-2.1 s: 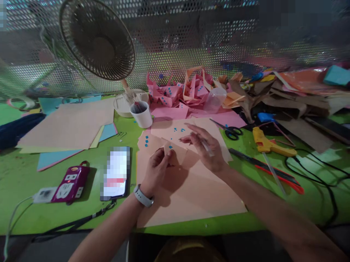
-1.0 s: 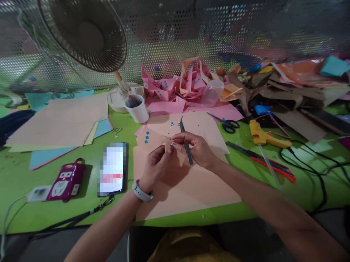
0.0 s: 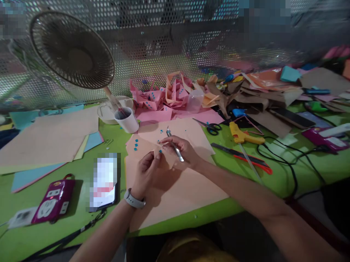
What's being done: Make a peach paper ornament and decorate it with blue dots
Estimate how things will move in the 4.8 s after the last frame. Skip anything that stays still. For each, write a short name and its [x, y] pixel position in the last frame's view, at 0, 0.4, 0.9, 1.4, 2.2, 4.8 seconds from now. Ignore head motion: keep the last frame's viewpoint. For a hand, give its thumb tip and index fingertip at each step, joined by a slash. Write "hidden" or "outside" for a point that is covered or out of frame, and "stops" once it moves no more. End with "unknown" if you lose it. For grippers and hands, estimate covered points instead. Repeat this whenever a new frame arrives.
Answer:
peach paper ornament strip: [154, 149] [152, 149] [156, 148] [147, 147] [149, 150] [151, 151]
metal tweezers: [175, 146] [172, 147] [175, 142] [188, 142] stops
yellow glue gun: [241, 135] [241, 135] [241, 135] [241, 135] hidden [186, 155]
left hand: [162, 154]/[162, 161] [155, 153]/[158, 158] [164, 160]/[166, 155] [155, 153]/[155, 150] [159, 156]/[157, 155] [164, 157]/[165, 157]
right hand: [162, 149]/[160, 146] [161, 152]/[158, 148] [164, 147]/[161, 143] [207, 143]/[197, 128] unknown

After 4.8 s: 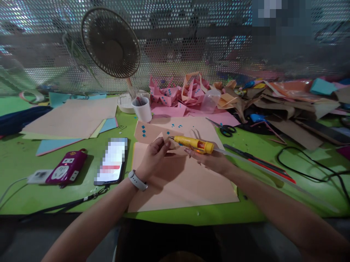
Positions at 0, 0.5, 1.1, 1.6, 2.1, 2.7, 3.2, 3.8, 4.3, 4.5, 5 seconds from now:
peach paper ornament strip: [161, 135] [161, 134] [161, 134] [161, 134] [162, 134] [162, 134] [160, 135] [154, 132] [152, 132] [149, 132] [141, 130]
metal tweezers: [197, 135] [197, 135] [197, 135] [197, 135] [197, 135] [197, 135] [197, 135] [197, 135] [197, 135] [197, 135] [204, 129]
yellow glue gun: [196, 145] [195, 145] [194, 146] [194, 146] [193, 146] [193, 146] [221, 138] [248, 132] [250, 135] stops
left hand: [173, 142]/[173, 145] [173, 142]/[170, 148] [173, 142]/[169, 148] [173, 142]/[172, 146] [173, 142]/[173, 144] [174, 142]/[173, 145] [172, 142]/[170, 147] [167, 138]/[167, 139] [166, 137]/[164, 140] [163, 135]/[161, 139] [157, 132]/[154, 137]

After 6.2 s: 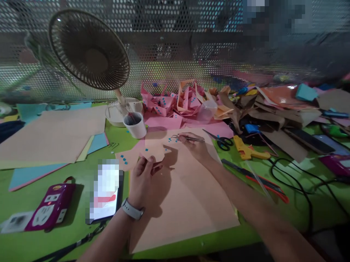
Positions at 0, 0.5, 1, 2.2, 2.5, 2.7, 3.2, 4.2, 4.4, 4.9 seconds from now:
peach paper ornament strip: [141, 154] [143, 154] [143, 154] [150, 157] [151, 158] [151, 157] [152, 157] [161, 159] stops
metal tweezers: [189, 138] [187, 139] [190, 138] [185, 182] [185, 181] [186, 182] [186, 182] [191, 161] [191, 163] [190, 167]
blue paper dot: hidden hidden hidden [158, 160] [159, 160] [160, 160] [160, 160] [165, 161] [165, 161] [162, 162]
left hand: [154, 158]/[154, 160] [155, 158]/[156, 159] [156, 158]/[156, 157] [163, 163]/[164, 165] [164, 164]/[164, 166] [164, 164]/[164, 167] [165, 164]/[165, 168] [169, 167]/[170, 167] [169, 166]/[170, 168] [168, 166]/[167, 174]
right hand: [180, 137]/[179, 136] [178, 139]/[176, 138] [181, 137]/[179, 138] [174, 172]/[162, 171] [174, 173]/[163, 171] [174, 173]/[163, 171] [174, 173]/[164, 168] [177, 157]/[175, 149] [177, 158]/[175, 150] [177, 162]/[174, 155]

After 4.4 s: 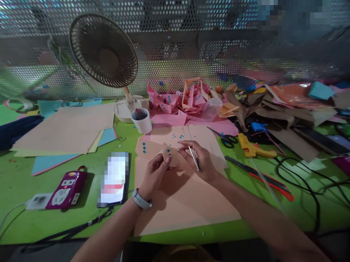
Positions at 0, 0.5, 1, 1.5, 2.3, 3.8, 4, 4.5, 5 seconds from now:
peach paper ornament strip: [165, 151] [163, 152] [169, 150] [155, 148] [151, 147] [157, 147] stops
metal tweezers: [194, 156] [192, 159] [199, 154] [204, 155] [195, 152] stops
yellow glue gun: [252, 148] [252, 148] [252, 148] [252, 148] [248, 145] [192, 164] stops
blue paper dot: [170, 154] [167, 154] [172, 154] [163, 149] [159, 147] [165, 149] stops
left hand: [172, 158]/[174, 160] [172, 158]/[170, 166] [180, 166]/[177, 158] [172, 158]/[163, 159] [167, 156]/[164, 153] [173, 157]/[170, 157] stops
right hand: [181, 151]/[179, 144] [180, 155]/[178, 149] [183, 150]/[183, 144] [203, 157]/[195, 153] [260, 155]/[252, 143] [191, 170]/[190, 168] stops

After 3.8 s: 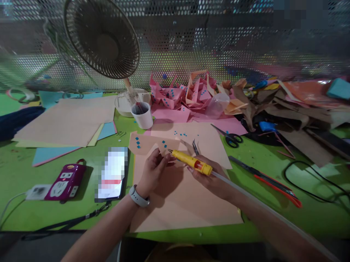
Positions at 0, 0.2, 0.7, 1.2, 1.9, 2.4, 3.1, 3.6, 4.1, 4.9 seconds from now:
peach paper ornament strip: [156, 144] [156, 144] [156, 145] [157, 145] [156, 145] [153, 145] [152, 144] [150, 144] [146, 144] [146, 144]
metal tweezers: [196, 148] [196, 148] [196, 148] [196, 148] [196, 148] [196, 148] [196, 148] [196, 148] [204, 157] [203, 154]
yellow glue gun: [193, 163] [193, 163] [192, 164] [192, 163] [199, 164] [249, 146] [262, 147] [267, 153] stops
blue paper dot: [165, 146] [166, 146] [165, 146] [166, 146] [166, 146] [164, 145] [162, 144] [161, 143] [156, 144] [155, 144]
left hand: [172, 155]/[170, 155] [172, 155]/[170, 154] [172, 156]/[170, 156] [172, 155]/[169, 157] [173, 156]/[169, 155] [172, 155]/[169, 152] [170, 154]/[167, 150] [169, 153]/[166, 152] [165, 152]/[161, 150] [165, 152]/[157, 155]
right hand: [191, 170]/[190, 167] [191, 169]/[190, 166] [190, 171]/[190, 168] [191, 171]/[191, 168] [194, 170]/[193, 164] [246, 153]/[244, 143] [269, 155]/[262, 145] [235, 155]/[223, 150] [209, 156]/[209, 157] [200, 149]/[206, 150]

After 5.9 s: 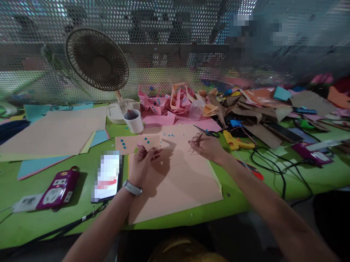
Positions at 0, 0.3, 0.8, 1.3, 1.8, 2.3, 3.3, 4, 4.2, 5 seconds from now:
metal tweezers: [197, 141] [196, 141] [187, 131] [188, 133] [185, 133] [186, 132] [186, 132] [186, 132] [187, 132] [179, 140]
blue paper dot: hidden hidden hidden hidden hidden hidden hidden [173, 135] [172, 135] [156, 145]
left hand: [156, 148]/[151, 151] [156, 148]/[153, 150] [157, 148]/[154, 148] [157, 148]/[154, 149] [157, 148]/[154, 148] [157, 148]/[154, 146] [157, 148]/[155, 146] [157, 148]/[154, 147] [157, 148]/[155, 147] [159, 149]/[157, 147]
right hand: [190, 143]/[192, 148] [187, 144]/[184, 143] [182, 130]/[181, 130] [179, 132]/[178, 132] [176, 131]/[176, 131] [177, 131]/[178, 132] [176, 132]/[177, 133] [177, 132]/[178, 133] [178, 132]/[178, 133] [167, 141]/[168, 141]

